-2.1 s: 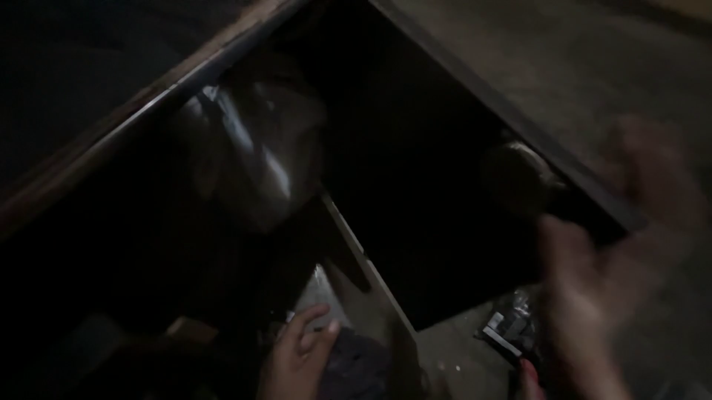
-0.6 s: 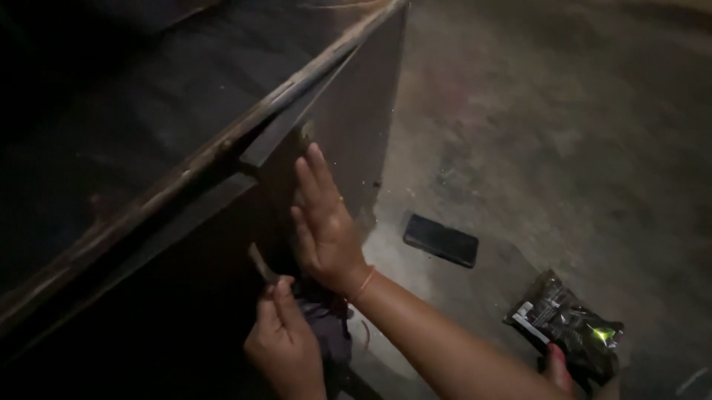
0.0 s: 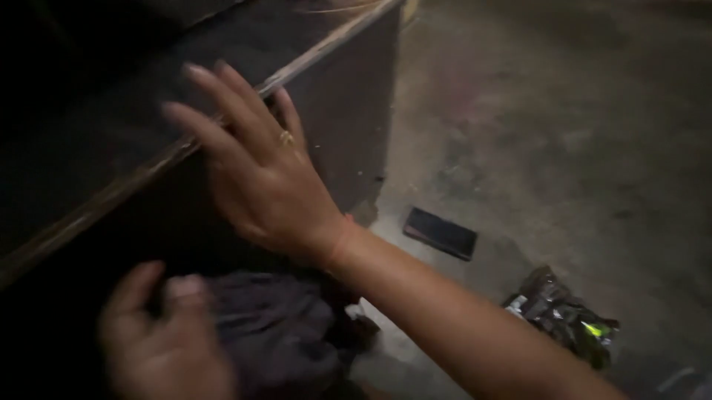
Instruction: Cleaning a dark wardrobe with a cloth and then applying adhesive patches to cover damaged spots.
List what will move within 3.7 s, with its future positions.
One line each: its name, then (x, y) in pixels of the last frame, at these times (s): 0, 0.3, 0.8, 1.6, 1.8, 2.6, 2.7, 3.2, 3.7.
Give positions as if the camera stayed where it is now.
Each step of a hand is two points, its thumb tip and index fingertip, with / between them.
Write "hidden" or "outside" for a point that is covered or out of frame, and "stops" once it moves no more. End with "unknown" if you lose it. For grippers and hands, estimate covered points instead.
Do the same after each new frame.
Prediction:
dark purple cloth: (267, 331) (122, 175) outside outside (72, 129) outside outside outside outside
left hand: (171, 284)/(148, 278) (151, 174)/(81, 155) outside outside (106, 129)/(4, 107) outside outside outside outside
right hand: (216, 158)/(195, 115) (165, 167)/(146, 120) (157, 155)/(148, 143) (149, 133)/(136, 118) (147, 136)/(130, 115) outside outside outside outside

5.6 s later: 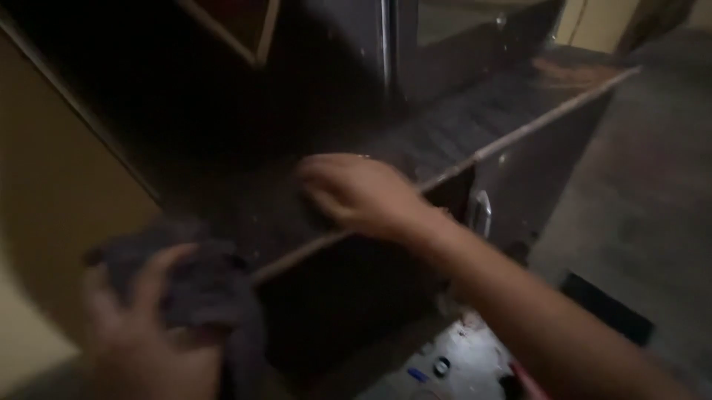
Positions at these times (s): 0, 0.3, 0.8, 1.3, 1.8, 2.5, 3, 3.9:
dark purple cloth: (200, 294) (210, 227) (227, 192) (248, 171) (268, 159) (212, 153) (225, 159) (273, 151)
left hand: (206, 329)/(190, 305) (278, 164)/(277, 150) (310, 158)/(307, 144) (341, 160)/(335, 160) (359, 133)/(353, 130) (291, 115)/(291, 117) (261, 82)/(245, 84) (241, 62)/(220, 54)
right hand: (312, 191)/(299, 174) (351, 163)/(341, 150) (351, 150)/(336, 140) (365, 123)/(351, 123) (384, 87)/(366, 85) (351, 132)/(319, 80) (285, 84)/(298, 88) (284, 91)/(320, 120)

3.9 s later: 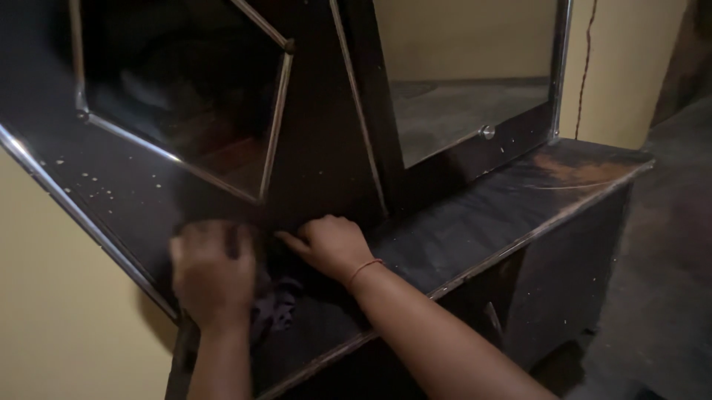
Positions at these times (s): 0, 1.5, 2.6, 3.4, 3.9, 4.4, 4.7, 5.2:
dark purple cloth: (261, 300) (245, 291) hidden outside (11, 250) (53, 251) (26, 196) (42, 230)
left hand: (243, 230)/(228, 227) outside/(284, 318) unknown
right hand: (282, 239)/(316, 253) (311, 352)/(290, 313) (287, 373)/(270, 338) (72, 227)/(36, 166) (92, 185)/(108, 172) (91, 161)/(105, 149) (92, 166)/(96, 160) (109, 176)/(117, 168)

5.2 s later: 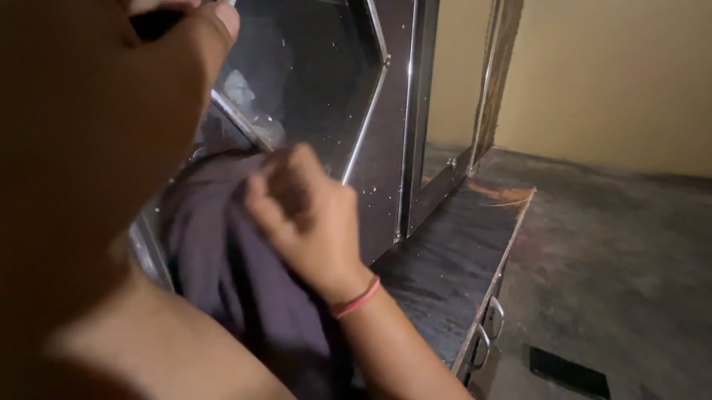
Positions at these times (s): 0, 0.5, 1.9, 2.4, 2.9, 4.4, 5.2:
dark purple cloth: (245, 267) (241, 265) (171, 285) (200, 279) (303, 264) (405, 339) (431, 333)
left hand: (197, 25)/(211, 41) (192, 19)/(186, 67) unknown
right hand: (241, 187)/(259, 176) (257, 176)/(273, 170) (191, 207)/(196, 194) (219, 194)/(224, 177) (329, 168)/(331, 166) (411, 165)/(407, 203) (404, 183)/(411, 220)

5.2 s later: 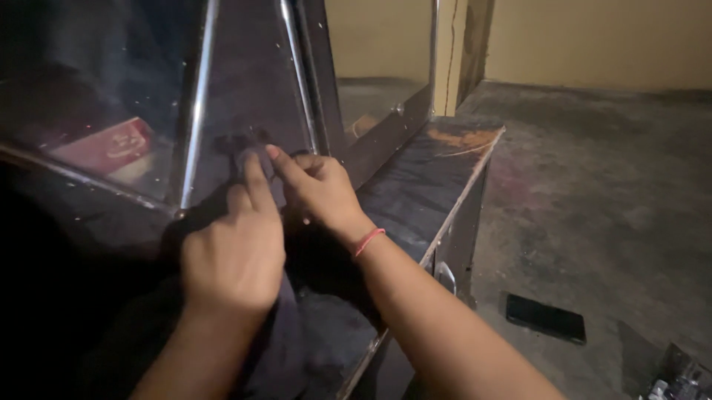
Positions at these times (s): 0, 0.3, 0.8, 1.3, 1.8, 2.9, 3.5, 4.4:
dark purple cloth: (273, 333) (274, 327) (275, 358) (278, 337) (274, 372) (276, 386) (285, 380) (297, 384)
left hand: (260, 211)/(249, 158) (261, 215)/(245, 157) (271, 223)/(262, 169) (264, 216)/(239, 152) (274, 227)/(251, 176) (274, 227)/(245, 177) (286, 248)/(274, 236) (284, 238)/(256, 198)
right hand: (275, 151)/(294, 193) (275, 150)/(297, 193) (275, 152)/(286, 193) (271, 157)/(298, 195) (266, 156)/(284, 193) (263, 167)/(286, 195) (260, 170)/(293, 198) (260, 173)/(293, 200)

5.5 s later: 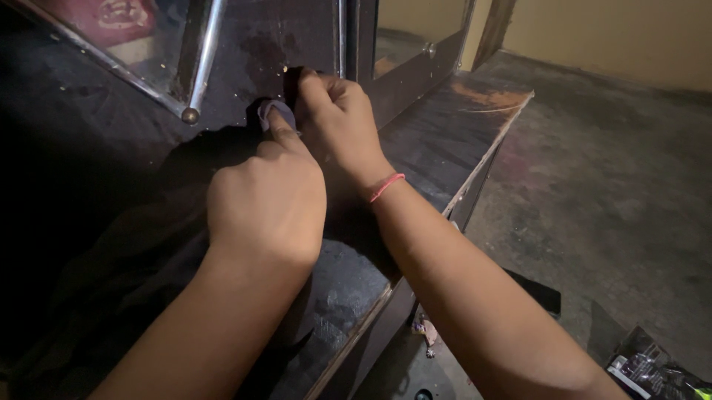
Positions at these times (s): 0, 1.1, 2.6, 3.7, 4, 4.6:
dark purple cloth: (289, 322) (278, 334) (177, 261) (158, 257) (153, 258) (158, 261)
left hand: (292, 162)/(266, 109) (303, 156)/(271, 109) (298, 185)/(283, 157) (287, 154)/(248, 112) (291, 157)/(244, 105) (288, 162)/(244, 103)
right hand: (303, 68)/(302, 115) (304, 71)/(296, 115) (276, 69)/(305, 118) (270, 100)/(298, 154) (267, 95)/(299, 155) (265, 89)/(301, 156)

